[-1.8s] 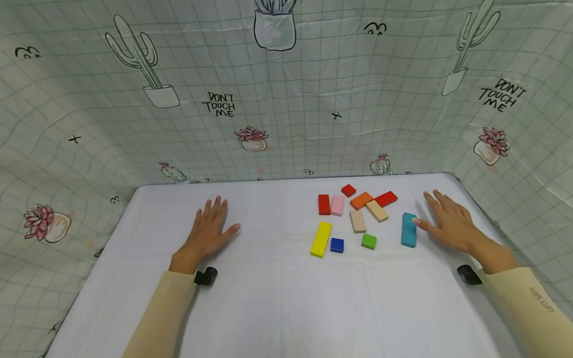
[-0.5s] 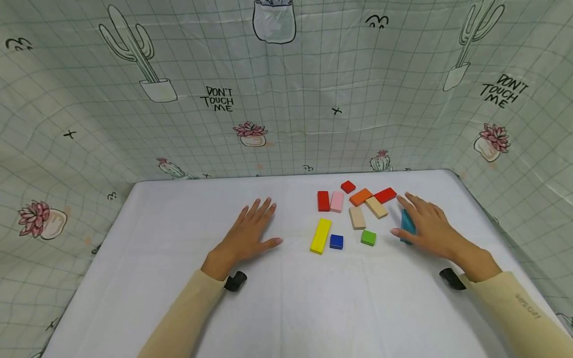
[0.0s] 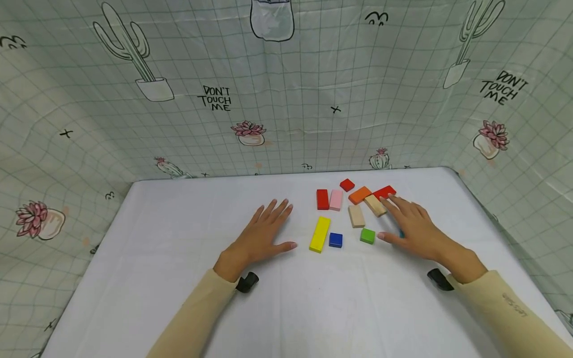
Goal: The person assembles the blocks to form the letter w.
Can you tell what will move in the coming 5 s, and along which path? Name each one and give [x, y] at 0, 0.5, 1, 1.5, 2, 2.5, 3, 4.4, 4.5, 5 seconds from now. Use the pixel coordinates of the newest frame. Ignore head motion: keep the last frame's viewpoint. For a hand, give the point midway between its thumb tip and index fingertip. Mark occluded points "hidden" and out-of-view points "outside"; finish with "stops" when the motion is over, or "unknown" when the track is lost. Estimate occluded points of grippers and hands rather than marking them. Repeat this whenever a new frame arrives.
long yellow block: [320, 234] [320, 234] [320, 234] [320, 234] [320, 234] [320, 234] [319, 234] [281, 226] [278, 227] [268, 231]
right hand: [380, 217] [370, 219] [360, 219] [353, 217] [351, 218] [351, 219] [351, 218] [351, 218] [351, 218] [347, 216]

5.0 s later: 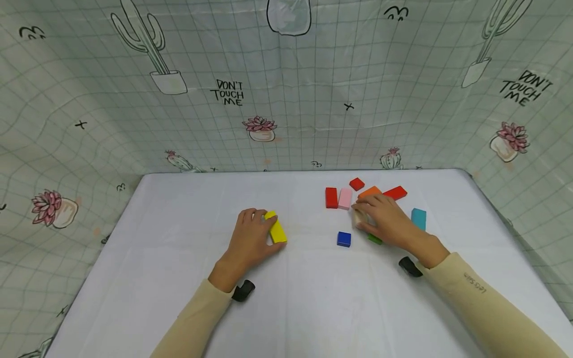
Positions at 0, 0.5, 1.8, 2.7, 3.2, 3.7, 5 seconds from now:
plain wooden block: [361, 216] [350, 216] [312, 211] [279, 207] [266, 207] [259, 209] [261, 211]
right hand: [356, 216] [345, 216] [308, 211] [277, 206] [263, 205] [258, 208] [260, 208]

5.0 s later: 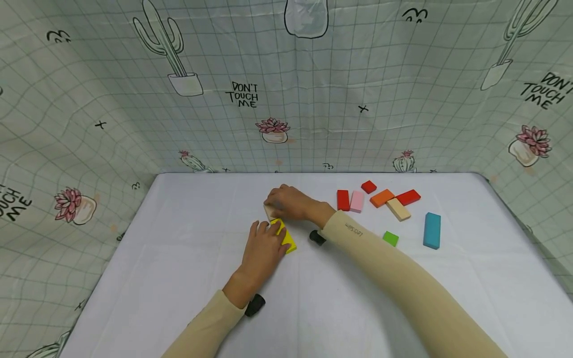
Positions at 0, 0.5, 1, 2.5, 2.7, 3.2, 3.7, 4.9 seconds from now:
blue square block: [357, 242] [357, 242] [357, 242] [357, 242] [357, 242] [357, 243] [349, 243] [308, 252]
right hand: [271, 209] [271, 210] [282, 205] [360, 241] [361, 243] [360, 244] [351, 243] [311, 251]

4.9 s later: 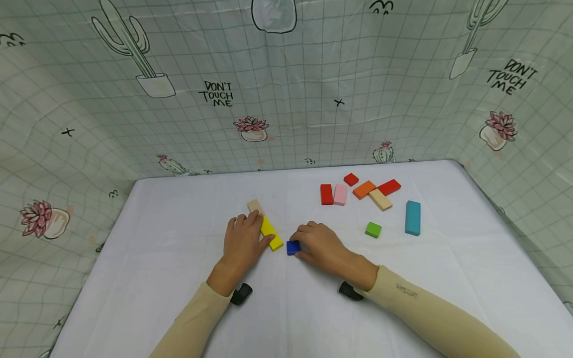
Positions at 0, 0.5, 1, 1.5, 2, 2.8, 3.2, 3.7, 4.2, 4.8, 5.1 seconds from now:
red rectangular block: [327, 194] [327, 194] [327, 194] [327, 194] [327, 194] [327, 194] [327, 194] [327, 195] [326, 198] [316, 216] [313, 225]
right hand: [296, 247] [294, 249] [292, 249] [291, 249] [298, 243] [330, 201] [330, 194] [327, 196] [326, 198] [317, 216] [313, 224]

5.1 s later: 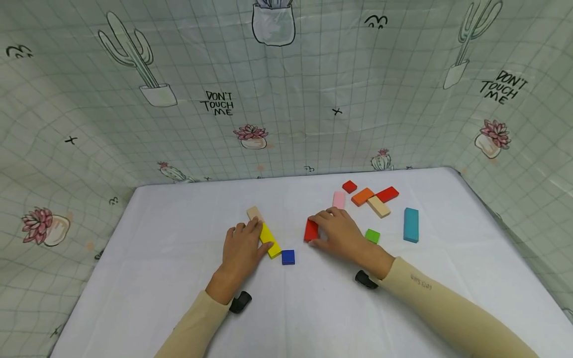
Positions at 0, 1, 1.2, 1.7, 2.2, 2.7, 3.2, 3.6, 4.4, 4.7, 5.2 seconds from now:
red rectangular block: [312, 231] [305, 237] stops
pink rectangular block: [339, 202] [339, 202] [339, 202] [339, 202] [339, 202] [339, 202] [339, 202] [339, 202] [322, 216] [316, 220] [314, 220]
right hand: [311, 230] [306, 237] [306, 238] [304, 241] [303, 241] [330, 210] [342, 202] [340, 203] [325, 215] [317, 219] [316, 221]

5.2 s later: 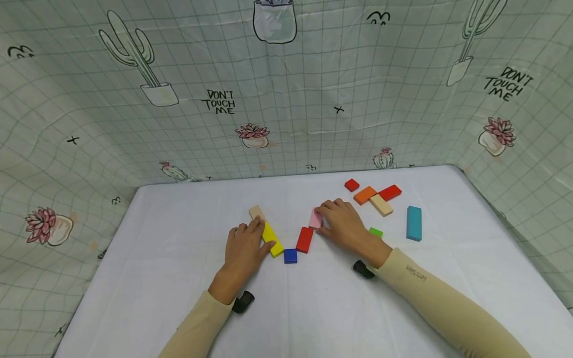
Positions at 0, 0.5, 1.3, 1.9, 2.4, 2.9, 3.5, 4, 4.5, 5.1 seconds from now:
left hand: [271, 231] [271, 231] [271, 232] [271, 231] [271, 232] [271, 231] [272, 232] [297, 227] [310, 228] [311, 231]
right hand: [318, 220] [317, 219] [315, 220] [315, 220] [315, 220] [321, 217] [334, 211] [350, 198] [358, 189] [353, 185]

